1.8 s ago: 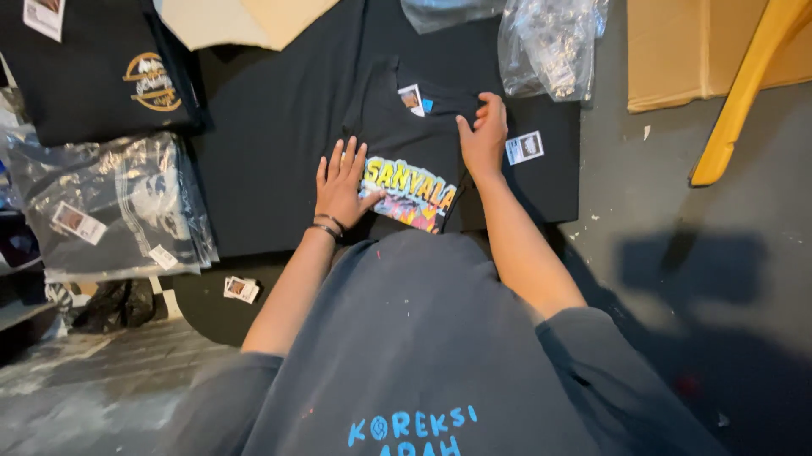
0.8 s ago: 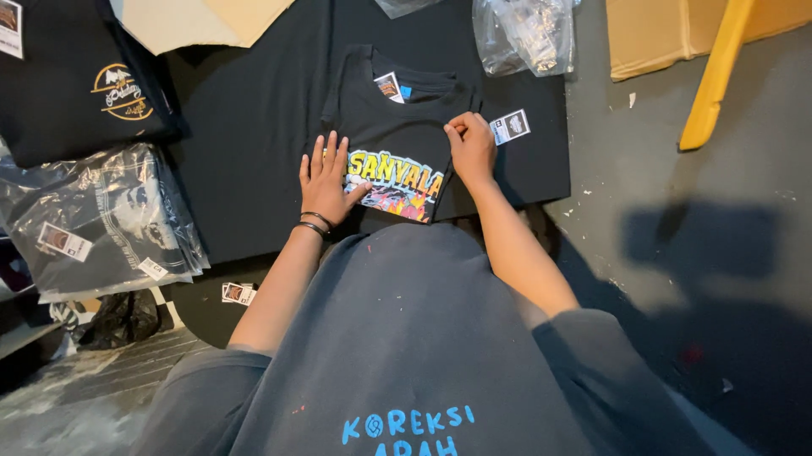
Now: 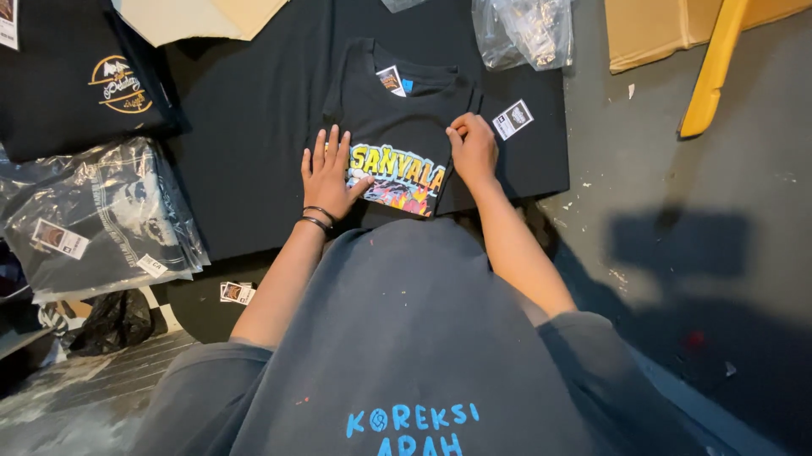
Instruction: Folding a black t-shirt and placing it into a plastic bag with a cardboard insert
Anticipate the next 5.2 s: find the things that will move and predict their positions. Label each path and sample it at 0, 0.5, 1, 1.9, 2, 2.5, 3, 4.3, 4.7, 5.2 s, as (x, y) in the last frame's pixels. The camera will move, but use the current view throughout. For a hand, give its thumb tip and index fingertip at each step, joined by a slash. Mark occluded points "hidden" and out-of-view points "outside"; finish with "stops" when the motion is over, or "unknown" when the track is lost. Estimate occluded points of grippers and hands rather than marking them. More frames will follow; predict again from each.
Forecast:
left hand: (372, 179)/(348, 133) (371, 180)/(346, 134) (369, 179)/(344, 137) (368, 180)/(346, 146) (368, 179)/(346, 145) (384, 162)/(375, 119) (297, 188)/(270, 161) (272, 218)/(256, 191) (359, 158)/(342, 120) (396, 141)/(387, 103)
right hand: (448, 131)/(453, 129) (505, 152)/(515, 133) (431, 128)/(434, 115) (399, 35)/(400, 26) (377, 107)/(377, 114) (430, 120)/(422, 110) (389, 139)/(397, 103) (317, 193)/(329, 151) (429, 158)/(441, 123) (486, 166)/(498, 136)

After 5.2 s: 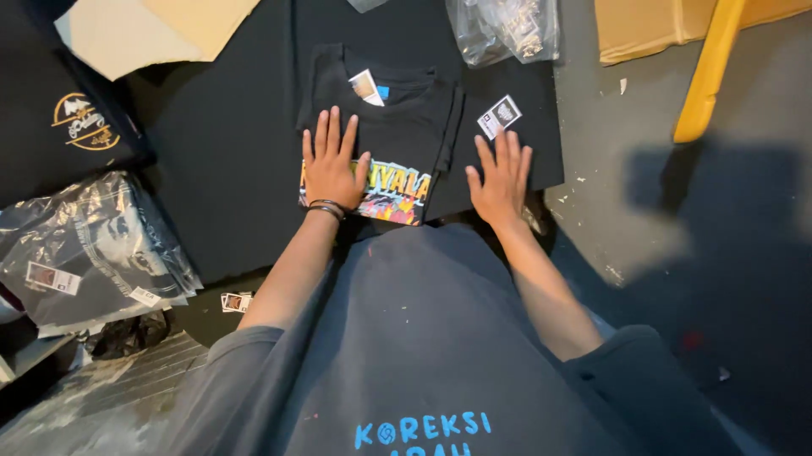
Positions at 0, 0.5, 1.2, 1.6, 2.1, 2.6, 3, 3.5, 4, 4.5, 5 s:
black t-shirt with colorful print: (377, 139) (377, 139) (377, 139) (377, 139) (377, 139) (377, 139) (377, 139) (377, 139) (385, 139) (379, 139) (342, 163)
small white and black tag card: (499, 117) (499, 117) (499, 117) (499, 117) (518, 100) (529, 111) (486, 113) (509, 76) stops
left hand: (370, 153)/(357, 115) (375, 150)/(361, 112) (374, 150)/(360, 114) (372, 150)/(359, 113) (369, 151)/(355, 114) (369, 150)/(355, 112) (369, 150)/(353, 112) (366, 152)/(352, 114) (366, 153)/(352, 115) (331, 147)/(325, 136) (252, 201)/(235, 192)
right hand: (468, 169)/(479, 138) (475, 143)/(480, 142) (563, 157)/(588, 151) (549, 132)/(569, 120) (522, 109)/(526, 106) (527, 116)/(539, 108) (491, 115)/(493, 104) (507, 87)/(545, 61) (429, 104)/(441, 89) (332, 221)/(323, 203) (371, 170)/(364, 164)

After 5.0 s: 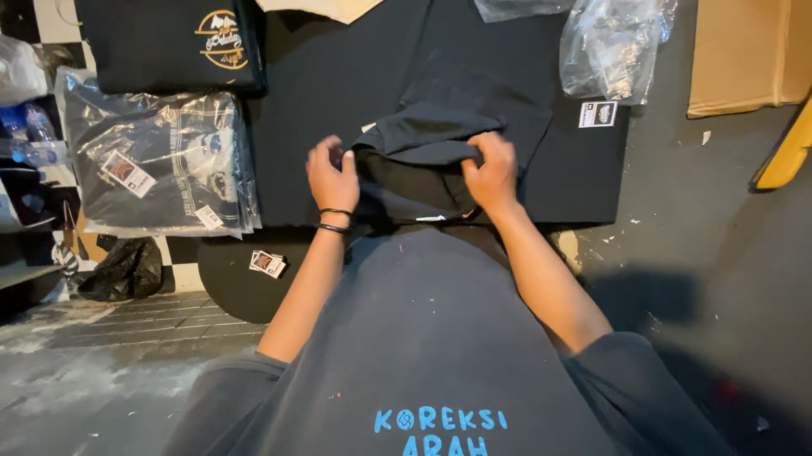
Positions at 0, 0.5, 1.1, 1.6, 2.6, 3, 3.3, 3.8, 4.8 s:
black t-shirt with colorful print: (434, 146) (433, 146) (387, 147) (407, 162) (429, 154) (426, 152) (430, 150) (442, 147) (438, 13)
left hand: (350, 154)/(339, 141) (376, 164)/(379, 158) (375, 172)/(354, 108) (385, 144)/(382, 143) (315, 120)/(293, 113) (341, 148)/(300, 96) (385, 113)/(375, 66) (364, 115)/(361, 108) (388, 130)/(380, 105)
right hand: (466, 156)/(466, 147) (455, 151)/(465, 111) (419, 151)/(421, 150) (448, 178)/(452, 158) (591, 161)/(600, 162) (531, 176)/(542, 131) (518, 168)/(504, 142) (571, 152)/(573, 157) (522, 88)/(530, 81)

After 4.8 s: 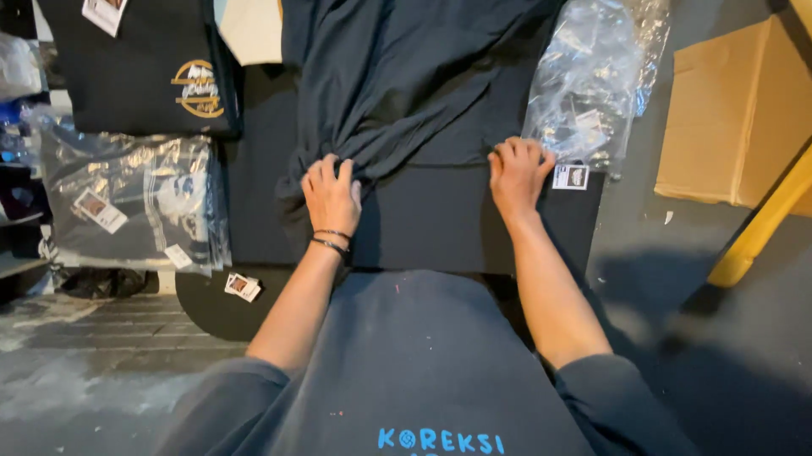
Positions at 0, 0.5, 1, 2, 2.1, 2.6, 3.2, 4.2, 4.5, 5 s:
black t-shirt with colorful print: (412, 76) (425, 123) (436, 134) (423, 132) (424, 134) (425, 151) (433, 147) (434, 134) (419, 135) (415, 143)
left hand: (357, 185)/(349, 163) (323, 207)/(321, 201) (315, 212)/(303, 191) (309, 249)/(298, 249) (289, 247)/(283, 248) (303, 270)/(280, 267) (323, 197)/(306, 184) (251, 85)/(252, 90) (219, 72)/(197, 48) (285, 194)/(279, 193)
right hand: (490, 154)/(498, 149) (558, 234)/(563, 230) (560, 233)/(555, 237) (548, 228)/(554, 232) (558, 230)/(566, 232) (541, 268)/(582, 268) (467, 240)/(489, 210) (323, 214)/(308, 197) (315, 224)/(296, 194) (317, 230)/(297, 197)

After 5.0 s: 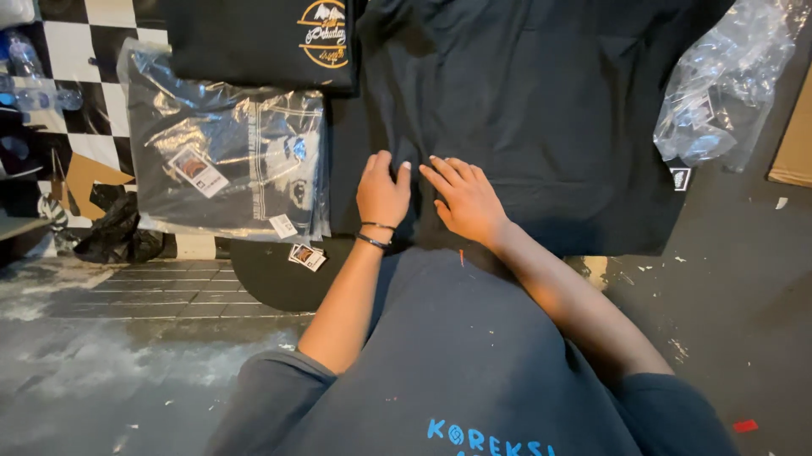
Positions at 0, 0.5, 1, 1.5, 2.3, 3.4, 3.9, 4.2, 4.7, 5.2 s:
black t-shirt with colorful print: (514, 114) (506, 124) (484, 119) (478, 97) (478, 97) (478, 97) (478, 97) (480, 95) (460, 114) (491, 121)
crumpled clear plastic bag: (721, 89) (721, 89) (721, 89) (721, 89) (726, 41) outside (741, 43) stops
left hand: (405, 166)/(395, 164) (369, 192)/(349, 182) (376, 200)/(353, 187) (515, 188)/(510, 154) (613, 108)/(612, 70) (606, 105)/(602, 66) (608, 116)/(607, 79) (571, 154)/(580, 109) (375, 235)/(346, 238) (370, 228)/(365, 223)
right hand: (439, 205)/(424, 169) (478, 197)/(483, 163) (608, 203)/(641, 181) (653, 163)/(696, 135) (717, 64)/outside outside (668, 152)/(709, 135) (670, 178)/(697, 170) (668, 220)/(681, 218) (656, 240)/(663, 243)

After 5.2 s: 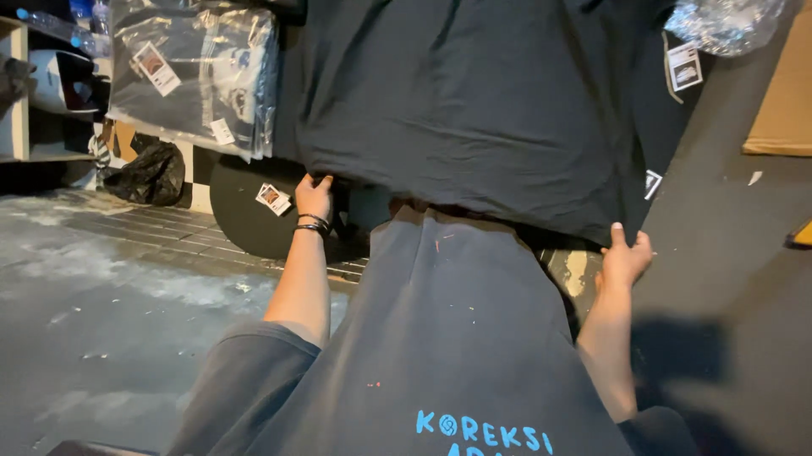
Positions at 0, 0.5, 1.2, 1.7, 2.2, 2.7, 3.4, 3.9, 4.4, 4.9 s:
black t-shirt with colorful print: (469, 95) (468, 115) (454, 92) (454, 92) (454, 92) (465, 93) (456, 72) (471, 81) (437, 55) (475, 24)
shaped cardboard insert: outside outside outside outside outside outside outside outside outside (519, 132)
left hand: (330, 176)/(326, 170) (310, 202)/(308, 204) (368, 130)/(347, 98) (373, 135)/(345, 96) (462, 27)/outside outside outside outside outside outside
right hand: (617, 224)/(625, 228) (586, 256)/(592, 259) (585, 192)/(619, 174) (625, 174)/(661, 146) (652, 66)/(666, 60) outside outside outside (688, 80)/(696, 80) (592, 131)/(623, 108)

